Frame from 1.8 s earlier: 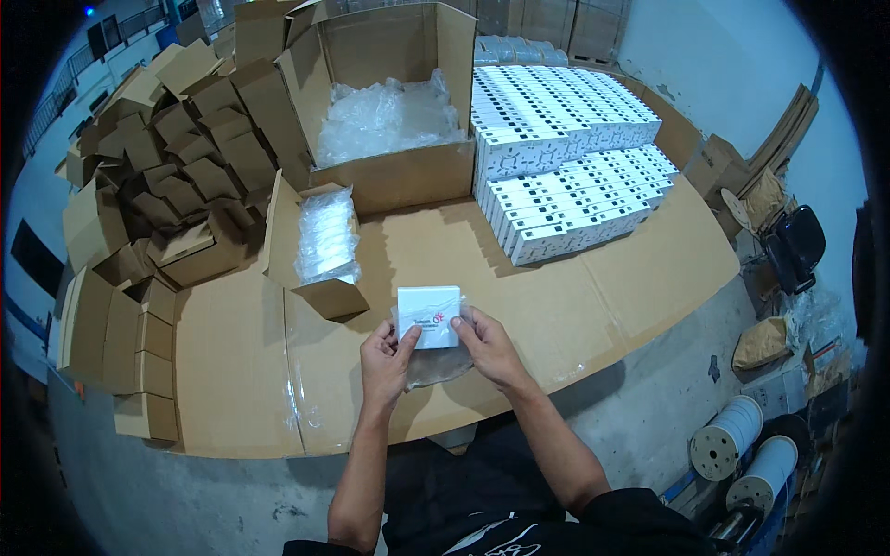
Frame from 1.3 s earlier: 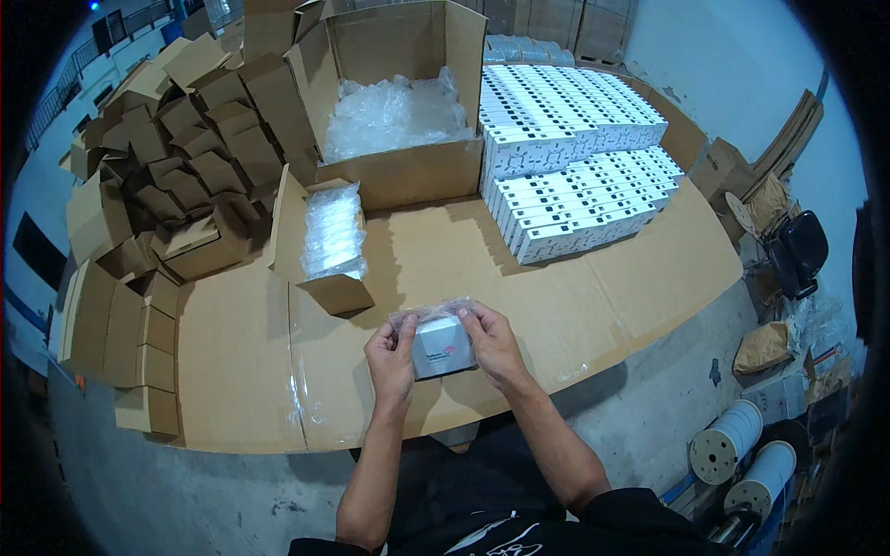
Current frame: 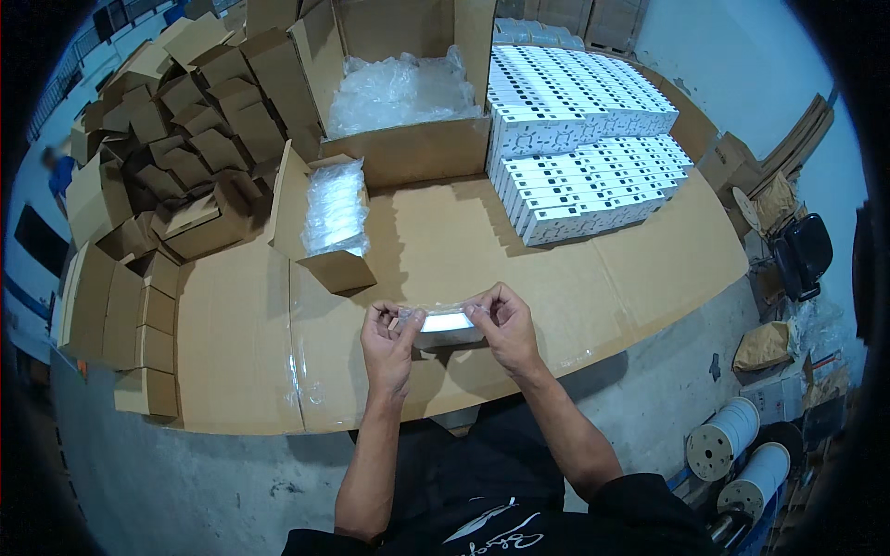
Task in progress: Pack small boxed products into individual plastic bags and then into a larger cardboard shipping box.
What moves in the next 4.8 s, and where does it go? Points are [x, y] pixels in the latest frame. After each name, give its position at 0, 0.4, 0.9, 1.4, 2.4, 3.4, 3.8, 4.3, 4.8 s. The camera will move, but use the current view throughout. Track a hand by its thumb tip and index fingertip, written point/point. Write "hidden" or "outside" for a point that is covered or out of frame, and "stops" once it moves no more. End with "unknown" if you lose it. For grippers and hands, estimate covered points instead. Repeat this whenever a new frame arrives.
small white product box: [446, 328] [448, 329] [445, 328] [452, 278] [349, 221] [336, 248] [337, 255] hidden hidden
clear plastic bag: [444, 321] [443, 325] [444, 329] [446, 280] [344, 224] [332, 248] [335, 257] hidden hidden
left hand: [420, 314]/[403, 313] [419, 314]/[392, 294] [433, 336]/[432, 316] [423, 352]/[404, 322] [424, 358]/[413, 335] [423, 359]/[414, 337] [423, 358]/[413, 336] [392, 304]/[320, 291] [374, 238]/[286, 257]
right hand: [468, 309]/[478, 311] [471, 337]/[460, 319] [472, 331]/[464, 310] [482, 284]/[476, 269] [387, 226]/[382, 210] [363, 252]/[329, 241] [356, 286]/[335, 252] [465, 245]/[447, 206] [498, 317]/[482, 276]

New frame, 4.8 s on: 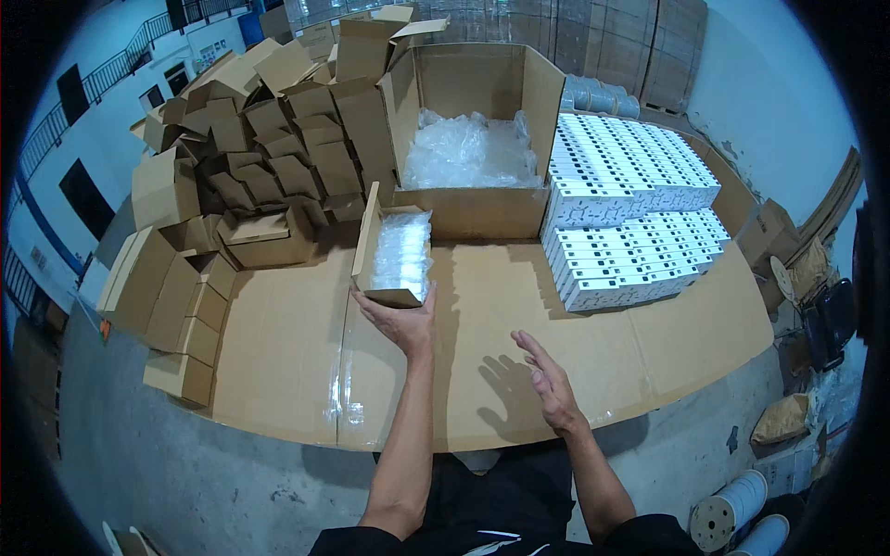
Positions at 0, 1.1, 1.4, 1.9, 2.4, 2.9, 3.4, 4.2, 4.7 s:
long cardboard box with hinged lid: [396, 257] [474, 370] [475, 366] [477, 368] [474, 372] [473, 372] [482, 376] stops
left hand: [433, 284]/[350, 288] [454, 398]/[395, 325] [454, 391]/[382, 325] [449, 399]/[415, 359] [449, 405]/[426, 377] [455, 396]/[427, 368] [454, 405]/[415, 369] [425, 411]/[427, 389] [419, 411]/[424, 392]
right hand: [534, 371]/[525, 333] [527, 368]/[548, 349] [548, 364]/[554, 364] [550, 368]/[560, 369] [521, 392]/[518, 374] [515, 391]/[513, 376] [503, 413]/[509, 399] [507, 418]/[498, 407] [550, 393]/[550, 380]

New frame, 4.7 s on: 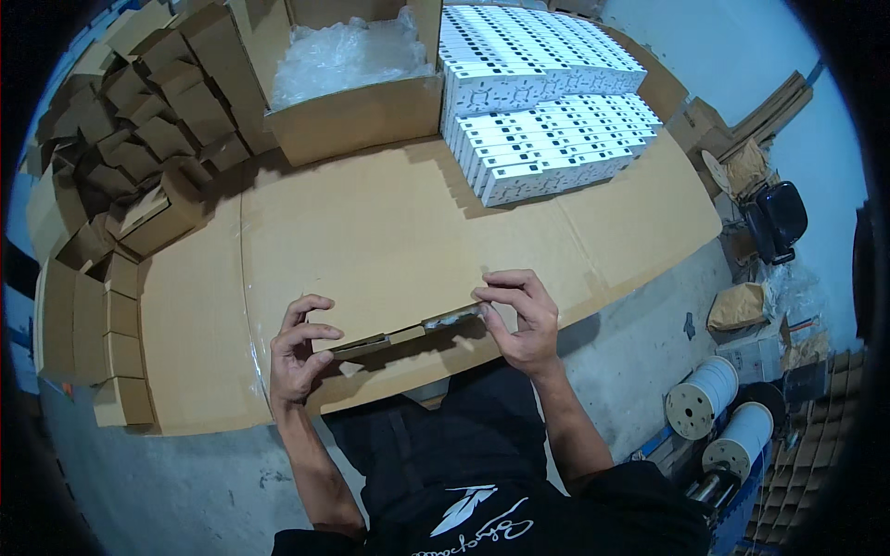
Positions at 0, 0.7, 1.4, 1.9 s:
left hand: [339, 361]/[339, 336] [350, 349]/[349, 337] [398, 348]/[384, 322] [392, 335]/[384, 327]
right hand: [485, 306]/[481, 291] [466, 315]/[465, 307] [424, 337]/[425, 327] [444, 320]/[448, 305]

